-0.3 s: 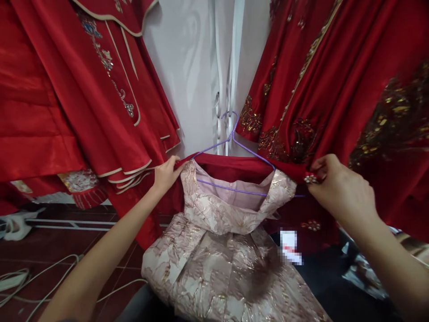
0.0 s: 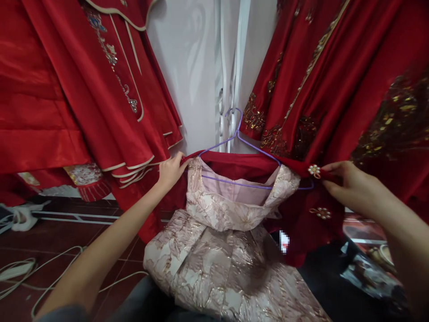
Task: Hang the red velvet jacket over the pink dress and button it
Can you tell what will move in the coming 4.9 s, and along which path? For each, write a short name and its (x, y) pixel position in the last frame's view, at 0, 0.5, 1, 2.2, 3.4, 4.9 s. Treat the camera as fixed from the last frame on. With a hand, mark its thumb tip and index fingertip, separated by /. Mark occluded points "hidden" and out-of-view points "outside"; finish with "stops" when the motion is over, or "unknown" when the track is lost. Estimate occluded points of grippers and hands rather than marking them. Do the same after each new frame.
red velvet jacket: (243, 168) (245, 172) (238, 180) (234, 180) (232, 184) (228, 186)
left hand: (189, 161)/(182, 159) (200, 160)/(200, 158) (222, 180)/(223, 175) (230, 176)/(229, 175) (220, 196)/(222, 183) (205, 193)/(205, 187)
right hand: (320, 184)/(324, 174) (261, 177)/(272, 185) (235, 184)/(242, 179) (232, 173)/(236, 174) (241, 202)/(241, 187) (211, 191)/(214, 191)

